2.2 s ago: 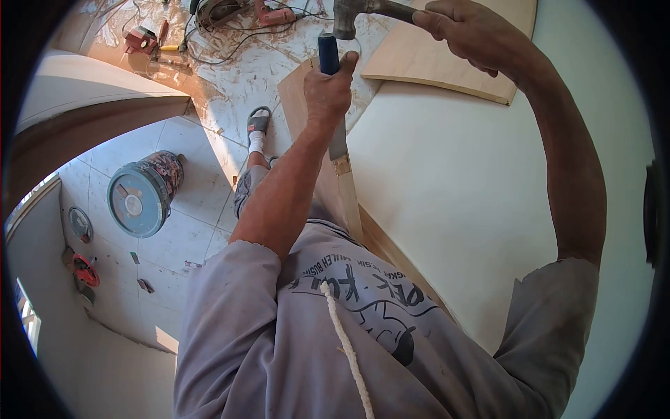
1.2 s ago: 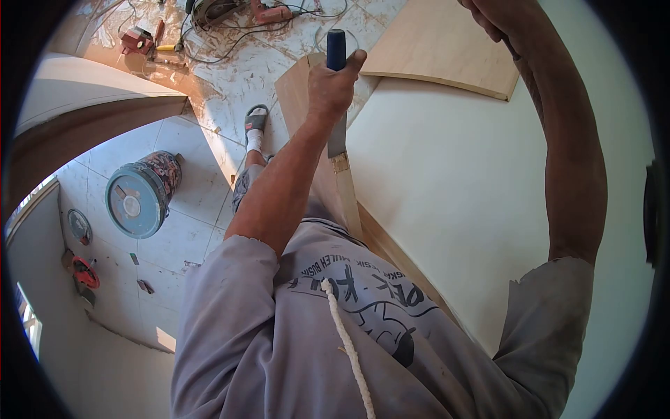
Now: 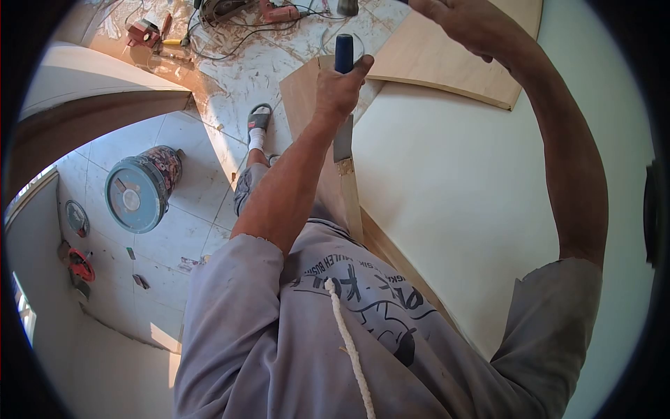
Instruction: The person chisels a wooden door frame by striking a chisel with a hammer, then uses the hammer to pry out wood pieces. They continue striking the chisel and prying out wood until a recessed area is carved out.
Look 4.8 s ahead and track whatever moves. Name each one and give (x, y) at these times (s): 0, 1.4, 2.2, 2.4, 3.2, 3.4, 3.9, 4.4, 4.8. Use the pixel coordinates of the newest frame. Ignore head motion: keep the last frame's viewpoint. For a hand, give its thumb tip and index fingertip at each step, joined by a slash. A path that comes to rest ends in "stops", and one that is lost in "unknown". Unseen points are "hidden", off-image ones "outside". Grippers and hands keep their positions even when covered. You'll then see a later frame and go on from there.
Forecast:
blue-handled chisel: (343, 96) (345, 101) (344, 103) (344, 104) (344, 106) (343, 106) stops
claw hammer: (410, 2) (508, 61) (511, 62) (419, 23) (407, 21) (502, 57) (418, 7) (411, 34) (407, 45)
right hand: outside/(441, 19) outside/(456, 6) outside/(456, 6) (428, 23)/(447, 38) (420, 22)/(441, 33) outside/(448, 10) outside/(442, 20) (417, 22)/(436, 37) (415, 35)/(440, 46)

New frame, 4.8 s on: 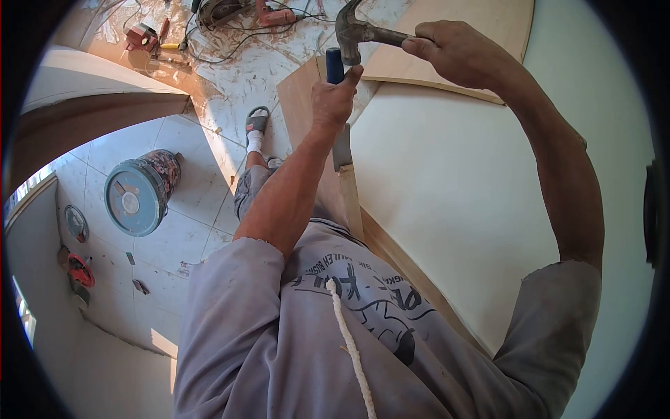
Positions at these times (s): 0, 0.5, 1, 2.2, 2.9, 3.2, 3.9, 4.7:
blue-handled chisel: (338, 107) (340, 110) (342, 110) (322, 177) (313, 147) (314, 166) (308, 167) (211, 129)
claw hammer: (401, 40) (399, 32) (408, 31) (444, 139) (431, 149) (432, 152) (407, 174) (383, 221)
left hand: (361, 67)/(353, 89) (363, 72)/(354, 94) (365, 77)/(355, 96) (360, 188)/(350, 165) (333, 148)/(314, 127) (351, 158)/(331, 141) (350, 157)/(325, 148) (238, 115)/(226, 135)
right hand: (408, 29)/(433, 40) (395, 24)/(416, 29) (410, 33)/(434, 47) (446, 137)/(434, 153) (432, 150)/(421, 164) (432, 153)/(422, 167) (408, 170)/(401, 185) (380, 218)/(372, 231)

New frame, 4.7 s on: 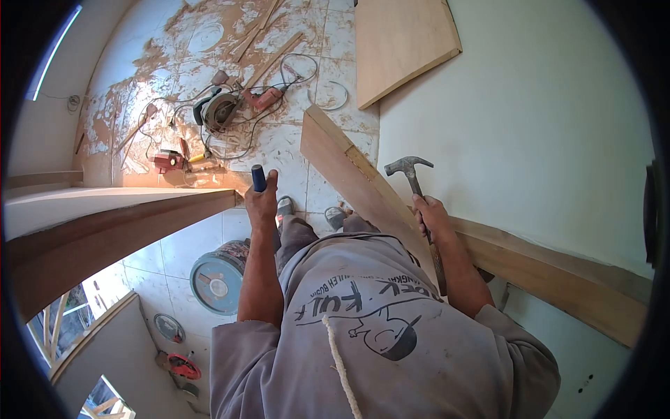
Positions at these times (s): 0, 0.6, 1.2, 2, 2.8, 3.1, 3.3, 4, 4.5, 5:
blue-handled chisel: (261, 189) (285, 139) (393, 88) (432, 188) (416, 223) (419, 219) (413, 220) (409, 218) (408, 214) (414, 216)
claw hammer: (419, 197) (396, 230) (390, 228) (269, 223) (302, 235) (337, 257) (373, 276) (407, 311) (428, 279) (430, 287)
left hand: (274, 171)/(274, 190) (314, 107)/(302, 124) (432, 67)/(409, 80) (473, 212)/(446, 211) (428, 256)/(418, 239) (428, 251)/(419, 236) (419, 252)/(416, 238) (412, 247)/(411, 237) (410, 241)/(411, 231) (418, 243)/(417, 233)
right hand: (415, 196)/(416, 210) (393, 227)/(385, 237) (385, 226)/(376, 237) (275, 222)/(268, 215) (305, 234)/(296, 224) (340, 255)/(330, 246) (378, 273)/(361, 264) (444, 291)/(426, 295) (431, 282)/(413, 289) (443, 289)/(424, 294)

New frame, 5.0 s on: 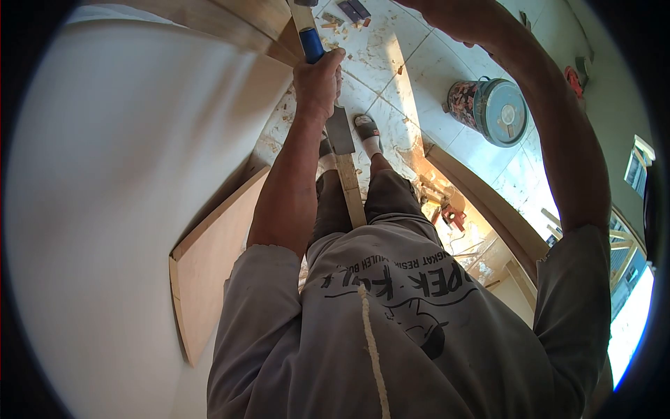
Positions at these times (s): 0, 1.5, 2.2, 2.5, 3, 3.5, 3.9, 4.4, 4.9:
blue-handled chisel: (327, 92) (334, 98) (332, 102) (335, 102) (336, 103) (335, 110) (333, 103) (337, 108) (339, 109)
claw hammer: (403, 2) (500, 38) (397, 4) (493, 54) (387, 10) (445, 29) (487, 51) (503, 61) (395, 19)
left hand: (342, 50)/(334, 66) (348, 61)/(342, 74) (348, 65)/(341, 78) (347, 67)/(343, 83) (348, 67)/(343, 81) (347, 75)/(341, 86) (347, 69)/(341, 84) (349, 74)/(344, 88) (354, 77)/(347, 91)
right hand: outside outside outside/(412, 3) outside (397, 10)/(418, 17) outside outside outside (404, 5)/(423, 16)

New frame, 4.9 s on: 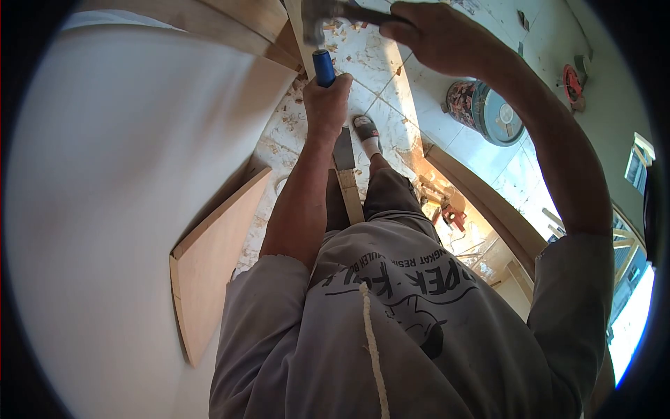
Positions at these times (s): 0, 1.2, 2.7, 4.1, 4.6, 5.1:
blue-handled chisel: (334, 109) (321, 159) (316, 146) (338, 302) (456, 254) (413, 234)
claw hammer: (383, 20) (428, 132) (414, 245) (307, 173) (332, 291) (360, 297)
left hand: (348, 77)/(341, 91) (345, 157)/(323, 160) (334, 145)/(317, 139) (313, 338)/(319, 319) (454, 294)/(452, 276) (420, 279)/(405, 255)
right hand: (391, 6)/(411, 15) (428, 137)/(433, 144) (412, 254)/(412, 253) (324, 187)/(327, 167) (350, 287)/(345, 271) (366, 293)/(353, 281)

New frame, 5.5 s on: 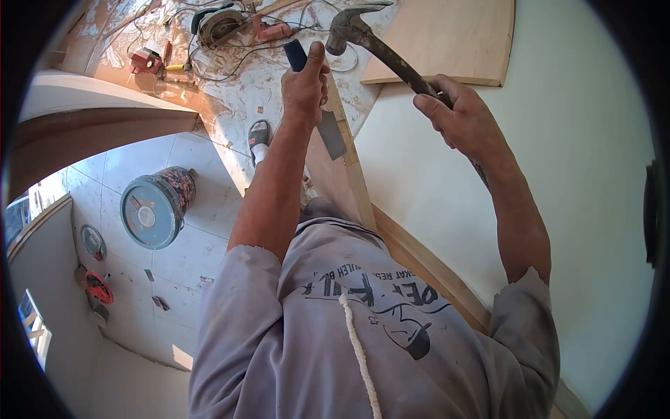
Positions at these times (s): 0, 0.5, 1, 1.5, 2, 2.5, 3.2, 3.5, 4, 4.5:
blue-handled chisel: (316, 100) (320, 92) (305, 101) (300, 103) (304, 104) (296, 97) (302, 105) stops
claw hammer: (419, 86) (428, 65) (365, 8) outside (294, 20) outside (298, 9) (303, 20) outside outside
left hand: (315, 45)/(321, 70) (326, 45)/(327, 70) (309, 62)/(309, 77) (300, 68)/(303, 82) (304, 70)/(306, 82) (304, 62)/(303, 77) (306, 71)/(306, 84) (309, 72)/(308, 85) stops
right hand: (417, 100)/(426, 106) (423, 72)/(429, 81) (367, 25)/(385, 30) (273, 2)/(305, 4) (292, 11)/(323, 8) outside (300, 9)/(328, 8) (302, 12)/(330, 9) (302, 0)/outside outside

